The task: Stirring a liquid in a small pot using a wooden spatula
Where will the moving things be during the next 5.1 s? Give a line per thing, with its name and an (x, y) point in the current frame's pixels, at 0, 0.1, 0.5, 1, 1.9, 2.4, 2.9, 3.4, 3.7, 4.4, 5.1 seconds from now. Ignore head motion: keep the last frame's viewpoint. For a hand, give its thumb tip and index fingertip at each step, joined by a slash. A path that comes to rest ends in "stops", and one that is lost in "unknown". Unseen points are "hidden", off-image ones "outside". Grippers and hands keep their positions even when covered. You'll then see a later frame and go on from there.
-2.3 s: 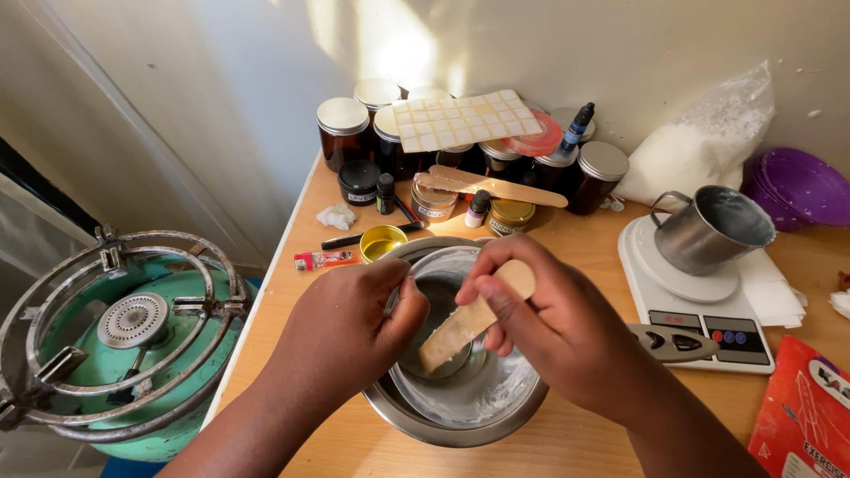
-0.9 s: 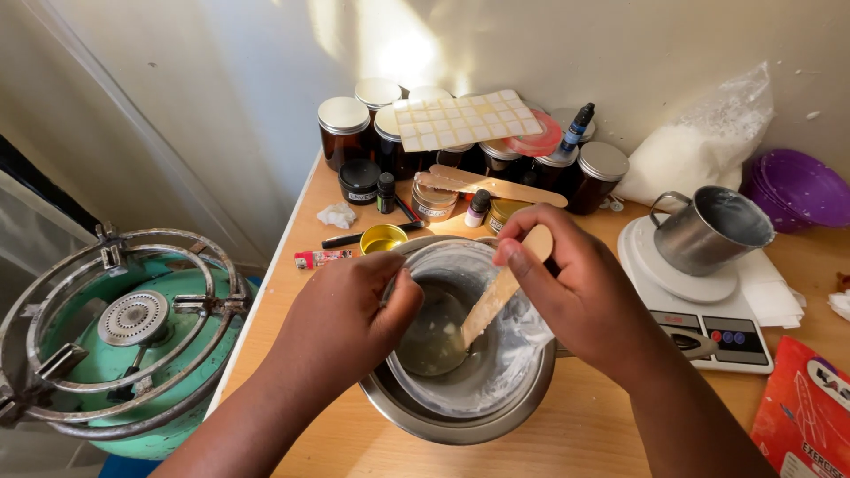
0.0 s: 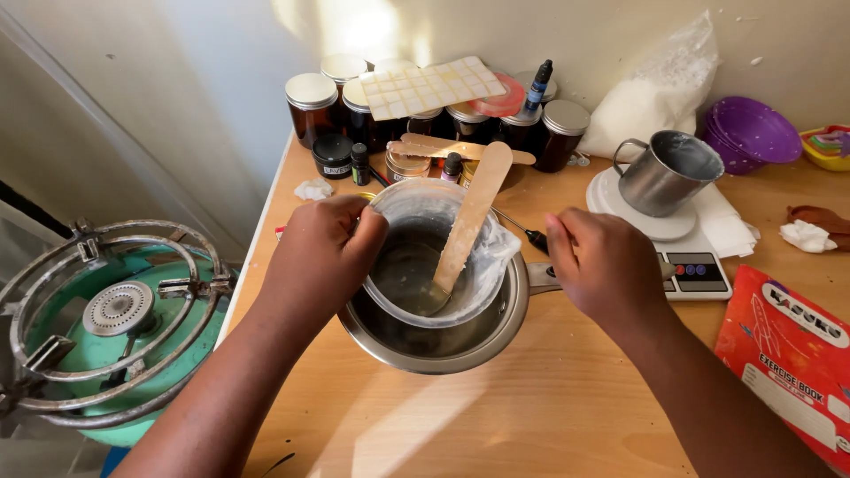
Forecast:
left hand: (372, 215)/(366, 249) (372, 215)/(364, 249) (372, 215)/(364, 248) (370, 215)/(362, 251) (372, 218)/(342, 248) (374, 219)/(343, 246) (372, 220)/(343, 247) (375, 219)/(347, 249) (375, 219)/(345, 249) (373, 221)/(346, 249) (378, 219)/(371, 252)
right hand: (548, 219)/(567, 248) (554, 238)/(568, 261) (552, 251)/(570, 277) (554, 256)/(571, 281) (561, 257)/(574, 281) (560, 255)/(576, 281) (560, 255)/(573, 280) (561, 253)/(575, 280) (561, 253)/(576, 281) (561, 253)/(577, 280) (570, 239)/(562, 239)

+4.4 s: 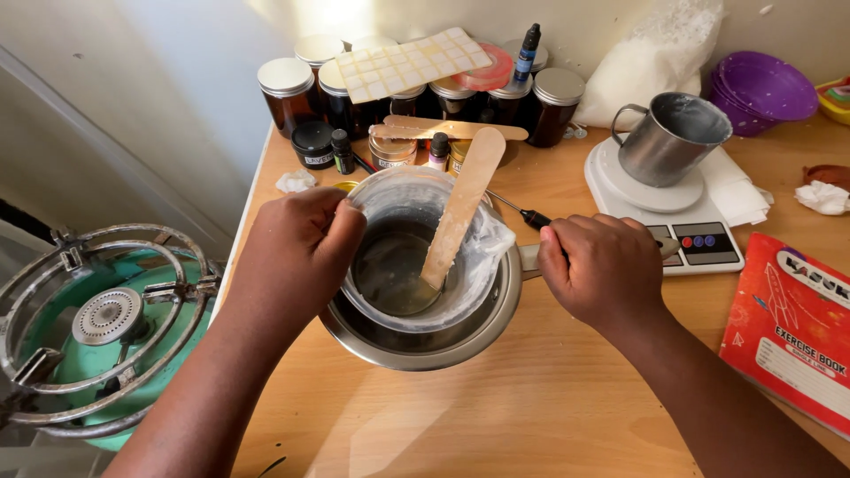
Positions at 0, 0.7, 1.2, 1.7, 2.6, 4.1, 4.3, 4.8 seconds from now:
wooden stirring spatula: (462, 208) (462, 208) (443, 219) (426, 233) (437, 208) (453, 187) (443, 214) (459, 191)
left hand: (346, 212)/(317, 244) (351, 210)/(348, 246) (354, 212)/(342, 249) (361, 220)/(331, 250) stops
right hand: (556, 233)/(575, 262) (564, 218)/(556, 218) (439, 179)/(438, 162) (435, 206)/(428, 206) (433, 212)/(411, 206) (464, 169)/(449, 173) (453, 180)/(441, 186) (469, 167)/(456, 166)

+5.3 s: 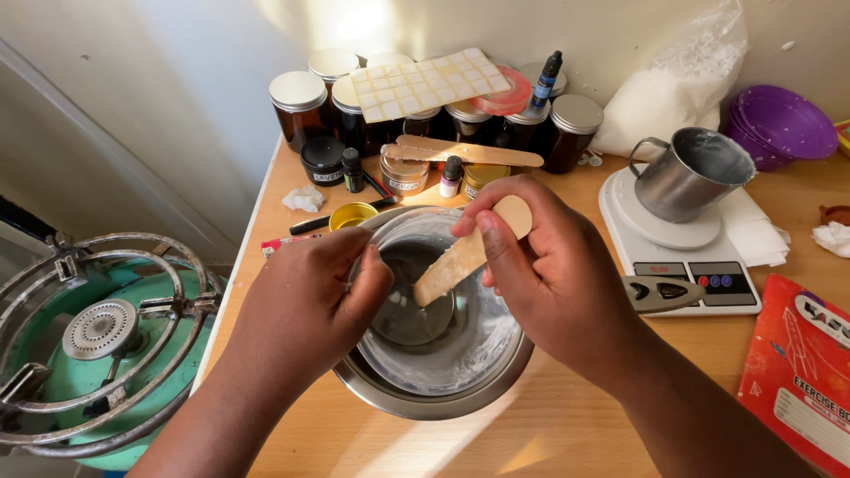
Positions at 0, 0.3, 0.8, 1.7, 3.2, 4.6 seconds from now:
wooden stirring spatula: (470, 252) (489, 240) (457, 258) (480, 251) (479, 251) (473, 262)
left hand: (375, 257)/(342, 292) (375, 256)/(346, 293) (374, 255)/(359, 292) (375, 254)/(343, 292) stops
right hand: (483, 218)/(472, 222) (502, 210)/(491, 212) (472, 225)/(461, 229) (490, 218)/(482, 222) (491, 215)/(481, 222) (489, 232)/(473, 229)

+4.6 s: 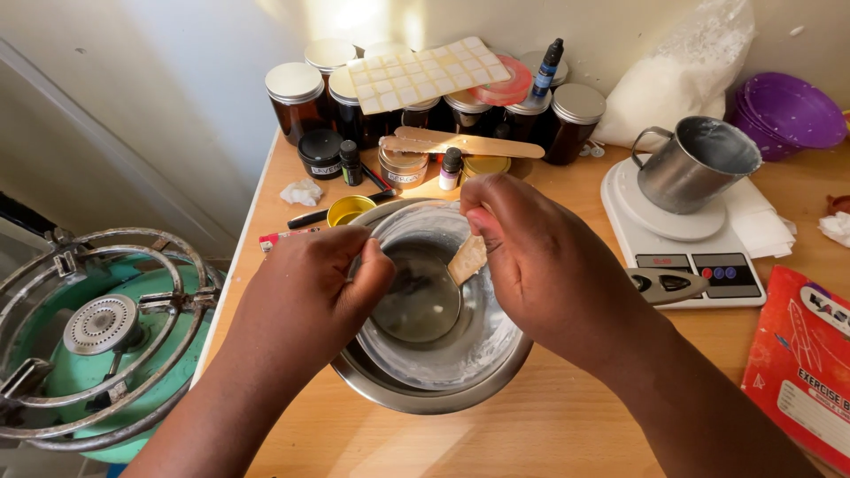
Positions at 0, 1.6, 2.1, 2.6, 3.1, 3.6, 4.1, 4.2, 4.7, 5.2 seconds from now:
wooden stirring spatula: (471, 255) (472, 240) (472, 240) (472, 240) (474, 248) (464, 271) (473, 254) (474, 257) (487, 250) (471, 259)

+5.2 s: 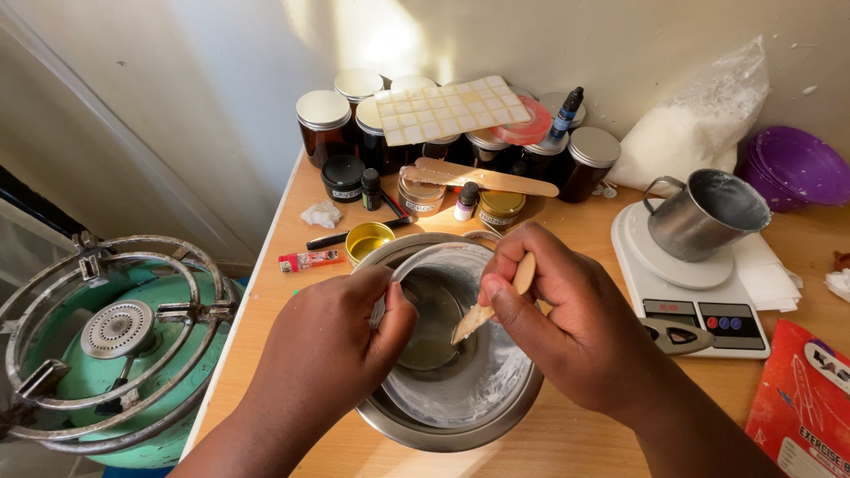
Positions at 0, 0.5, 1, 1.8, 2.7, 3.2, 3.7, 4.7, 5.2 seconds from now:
wooden stirring spatula: (487, 304) (505, 298) (491, 300) (501, 292) (491, 298) (493, 286) (488, 296) (479, 282) (485, 295)
right hand: (491, 281)/(497, 297) (518, 270)/(518, 287) (499, 271)/(503, 289) (514, 262)/(516, 278) (497, 271)/(499, 290) (506, 265)/(510, 274) (489, 276)/(494, 288) (481, 293)/(454, 276) (483, 298)/(465, 291)

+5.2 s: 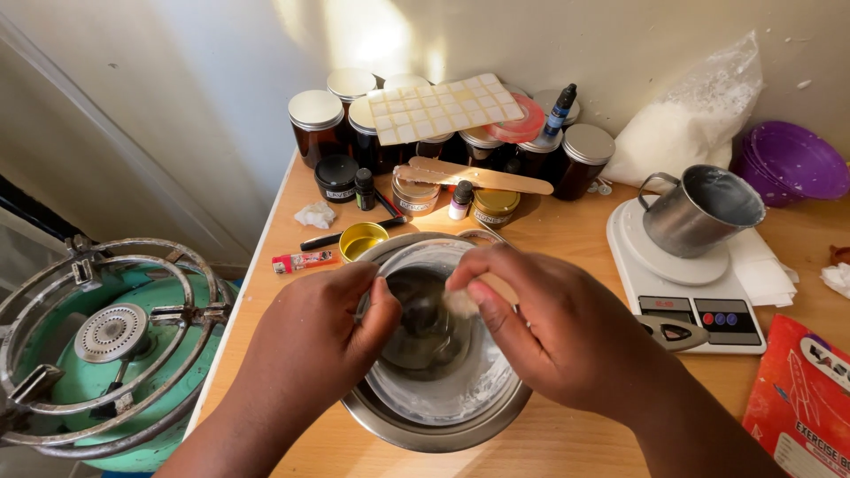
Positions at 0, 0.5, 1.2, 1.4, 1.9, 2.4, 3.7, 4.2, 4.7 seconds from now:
wooden stirring spatula: (478, 295) (477, 285) (482, 291) (476, 288) (467, 278) (466, 279) (468, 274) (491, 264) (486, 266)
translucent plastic jug: (437, 331) (434, 329) (420, 300) (417, 301) (419, 306) (418, 306) (422, 309) (431, 321) (436, 329)
left hand: (385, 290)/(351, 323) (379, 283)/(347, 319) (341, 266)/(335, 308) (340, 265)/(337, 308) (346, 264)/(339, 312) (347, 264)/(340, 313) (348, 268)/(344, 313) (363, 271)/(355, 313) (377, 276)/(359, 315)
right hand: (473, 298)/(455, 290) (479, 286)/(456, 279) (487, 255)/(475, 246) (476, 256)/(464, 240) (462, 251)/(449, 235) (460, 251)/(450, 239) (476, 251)/(492, 267) (519, 202)/(506, 204) (494, 218)/(484, 211)

